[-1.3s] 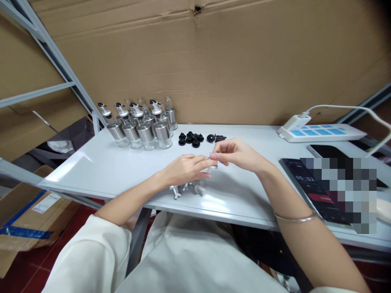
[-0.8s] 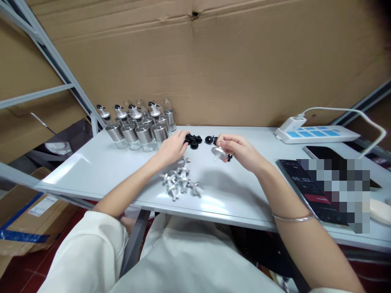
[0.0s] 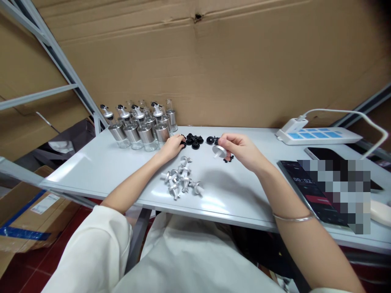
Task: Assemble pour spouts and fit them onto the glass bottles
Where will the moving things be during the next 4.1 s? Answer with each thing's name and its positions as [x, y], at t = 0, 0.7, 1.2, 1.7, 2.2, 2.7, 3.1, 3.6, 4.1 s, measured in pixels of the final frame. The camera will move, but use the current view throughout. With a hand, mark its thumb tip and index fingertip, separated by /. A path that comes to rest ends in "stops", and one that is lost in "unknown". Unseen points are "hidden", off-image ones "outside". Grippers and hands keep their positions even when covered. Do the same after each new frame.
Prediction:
silver pour spout body: [219, 151] [217, 145] [213, 148] [212, 147] [210, 145] [212, 146] [211, 148] [211, 149] [212, 145]
black ribbed stopper: [183, 143] [199, 146] [206, 152] [206, 148] [203, 144] [204, 145] [205, 147] [204, 148] [206, 146]
left hand: [182, 145]/[185, 143] [198, 151]/[200, 143] [203, 159]/[202, 152] [202, 155]/[205, 147] [202, 150]/[202, 142] [205, 150]/[205, 142] [206, 152]/[205, 144] stops
right hand: [217, 139]/[225, 151] [217, 135]/[220, 143] [214, 138]/[217, 145] [214, 140]/[216, 144] [211, 145]/[214, 145] [214, 148]/[219, 147] [211, 150]/[220, 149] [212, 150]/[219, 150] [211, 141]/[208, 142]

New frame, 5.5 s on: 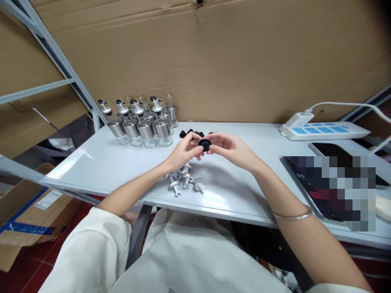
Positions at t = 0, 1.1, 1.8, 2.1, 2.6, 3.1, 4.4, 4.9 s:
silver pour spout body: hidden hidden hidden hidden hidden hidden [204, 149] [209, 141]
black ribbed stopper: [204, 145] [204, 146] [204, 150] [205, 150] [205, 151] [203, 150] [203, 153] [207, 148]
left hand: [207, 147]/[202, 143] [209, 150]/[199, 147] [206, 154]/[199, 149] [205, 156]/[200, 150] [205, 158]/[199, 151] [205, 155]/[198, 149] [198, 159]/[205, 150] [206, 155]/[206, 142]
right hand: [206, 148]/[202, 143] [207, 150]/[200, 144] [208, 154]/[204, 149] [210, 155]/[206, 152] [208, 155]/[208, 153] [204, 155]/[206, 149] [207, 157]/[210, 149] [210, 153]/[215, 145]

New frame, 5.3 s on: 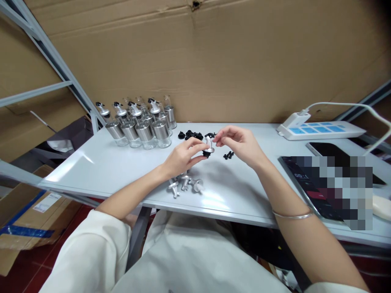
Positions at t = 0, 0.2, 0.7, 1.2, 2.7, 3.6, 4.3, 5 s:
silver pour spout body: [208, 146] [207, 146] [210, 151] [208, 151] [210, 154] [213, 156] [212, 155] [210, 152]
black spout lever cap: hidden hidden hidden hidden [238, 149] [214, 144] [213, 145] [212, 142]
right hand: [218, 140]/[217, 141] [209, 145]/[210, 148] [208, 148]/[210, 151] [231, 136]/[226, 138] [243, 149]/[240, 150] [214, 147]/[209, 142] [217, 140]/[212, 146] [214, 145]/[208, 140]

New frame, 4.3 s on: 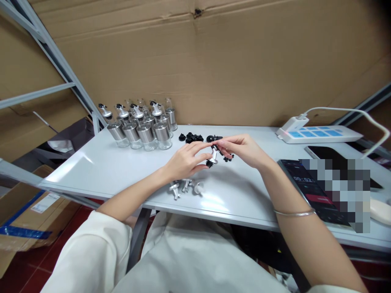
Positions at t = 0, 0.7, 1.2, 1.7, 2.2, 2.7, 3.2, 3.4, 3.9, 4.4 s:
left hand: [208, 167]/[210, 158] [207, 165]/[208, 155] [207, 164]/[208, 154] [209, 168]/[210, 155] [208, 167]/[210, 156] [207, 164]/[210, 151] stops
right hand: [218, 143]/[213, 149] [215, 148]/[209, 142] [216, 143]/[208, 152] [216, 147]/[210, 156] [219, 147]/[206, 150] [218, 146]/[213, 139] [217, 147]/[213, 139] [217, 148]/[211, 138] [214, 156]/[209, 140] [211, 153]/[209, 141]

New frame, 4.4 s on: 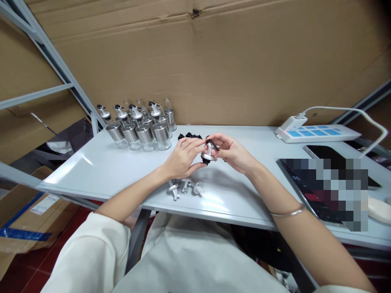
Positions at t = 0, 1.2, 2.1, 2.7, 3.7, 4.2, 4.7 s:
right hand: [210, 153]/[208, 141] [220, 146]/[211, 140] [215, 147]/[206, 150] [215, 148]/[206, 149] [213, 147]/[205, 143] [211, 143]/[208, 135] [209, 141]/[209, 137]

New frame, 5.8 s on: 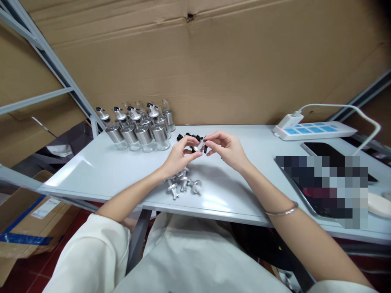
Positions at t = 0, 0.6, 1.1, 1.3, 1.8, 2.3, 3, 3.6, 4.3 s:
black spout lever cap: [205, 146] [207, 142] [207, 145] [208, 145] [208, 145] [201, 137] [200, 140] [205, 141] [206, 139]
left hand: [202, 154]/[198, 146] [201, 156]/[200, 133] [202, 156]/[208, 140] [202, 158]/[208, 142] [202, 157]/[207, 141] [201, 151]/[199, 136] [201, 152]/[196, 138] [205, 159]/[202, 140] [202, 157]/[205, 137]
right hand: [205, 142]/[207, 142] [206, 144]/[211, 143] [208, 143]/[209, 142] [207, 144]/[210, 142] [208, 141]/[209, 141] [202, 148]/[201, 142] [199, 154]/[202, 149] [201, 150]/[203, 149] [202, 146]/[205, 146]

